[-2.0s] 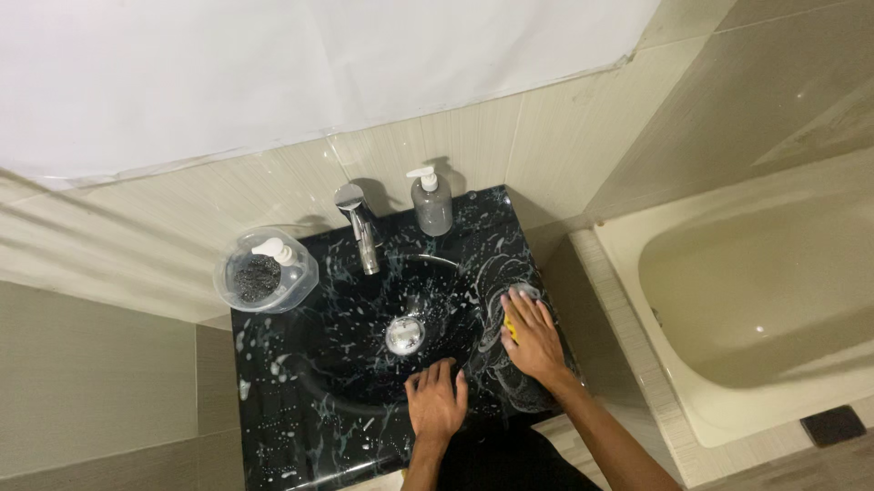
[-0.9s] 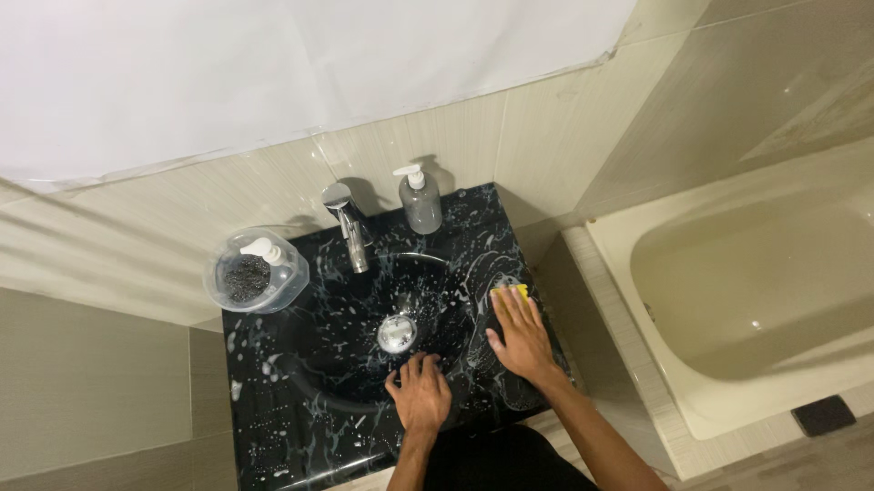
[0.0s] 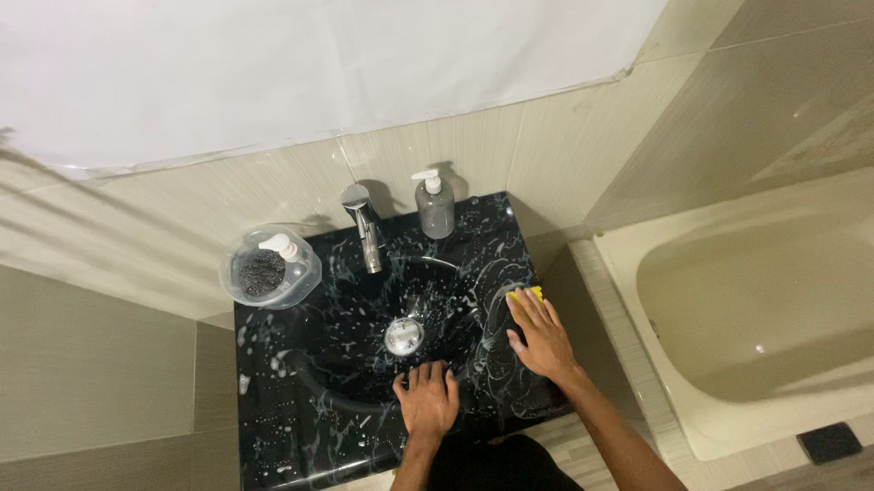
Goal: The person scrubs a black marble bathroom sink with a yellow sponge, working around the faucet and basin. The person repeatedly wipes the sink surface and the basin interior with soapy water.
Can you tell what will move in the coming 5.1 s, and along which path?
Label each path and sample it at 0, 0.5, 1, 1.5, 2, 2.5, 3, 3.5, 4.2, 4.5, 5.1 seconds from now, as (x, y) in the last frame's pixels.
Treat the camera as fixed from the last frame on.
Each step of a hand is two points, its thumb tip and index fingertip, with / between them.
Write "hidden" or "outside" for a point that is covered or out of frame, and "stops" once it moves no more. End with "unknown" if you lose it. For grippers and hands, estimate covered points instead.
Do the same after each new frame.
yellow sponge: (526, 301) (520, 307) (527, 314) (536, 330) (528, 337) (522, 324) (526, 318) (519, 327) (489, 371) (509, 339) (445, 388)
left hand: (448, 372)/(441, 364) (448, 372)/(444, 367) (451, 373)/(445, 367) (448, 376)/(443, 372) (447, 374)/(443, 368) (447, 375)/(441, 369) (446, 376)/(440, 370) (445, 377)/(440, 372) (440, 382)/(441, 370) (435, 386)/(437, 371) (405, 389)/(401, 379)
right hand: (509, 330)/(510, 294) (504, 339)/(504, 302) (509, 347)/(509, 310) (518, 363)/(519, 326) (511, 331)/(523, 338) (504, 328)/(516, 318) (503, 331)/(507, 300) (496, 345)/(500, 311) (487, 396)/(475, 366) (489, 361)/(491, 331) (427, 386)/(443, 395)

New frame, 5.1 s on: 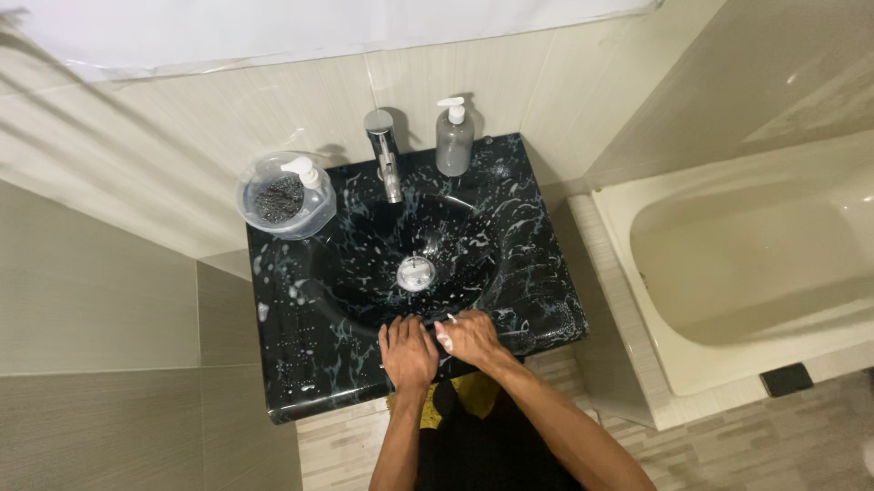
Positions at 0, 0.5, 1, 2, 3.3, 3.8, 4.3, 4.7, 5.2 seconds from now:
yellow sponge: (457, 329) (463, 321) (451, 328) (445, 332) (514, 299) (544, 270) (553, 279) (531, 289) (530, 276)
left hand: (421, 326)/(417, 317) (423, 331)/(422, 321) (421, 333)/(419, 322) (418, 329)/(414, 311) (471, 320)/(456, 305) (476, 318)/(461, 303) (482, 310)/(466, 302) (485, 306)/(468, 298) (500, 292)/(481, 279)
right hand: (440, 326)/(455, 335) (457, 332)/(458, 300) (444, 342)/(445, 310) (442, 356)/(441, 320) (513, 324)/(515, 292) (529, 262)/(538, 270) (546, 291)/(556, 260) (530, 303)/(527, 267) (528, 284)/(531, 250)

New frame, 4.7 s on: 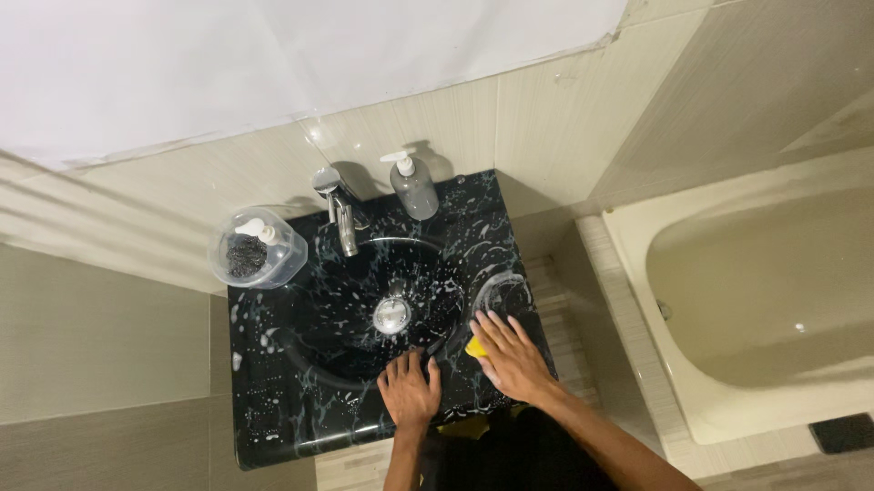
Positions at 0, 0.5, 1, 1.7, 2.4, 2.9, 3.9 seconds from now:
yellow sponge: (483, 342) (483, 329) (480, 305) (481, 241) (444, 260) (442, 250) (457, 241)
left hand: (432, 361)/(419, 350) (448, 346)/(433, 330) (450, 344)/(415, 318) (449, 348)/(433, 330) stops
right hand: (482, 357)/(479, 319) (481, 337)/(484, 301) (479, 317)/(482, 282) (468, 261)/(480, 224) (440, 287)/(436, 250) (450, 267)/(434, 238) (456, 247)/(463, 216)

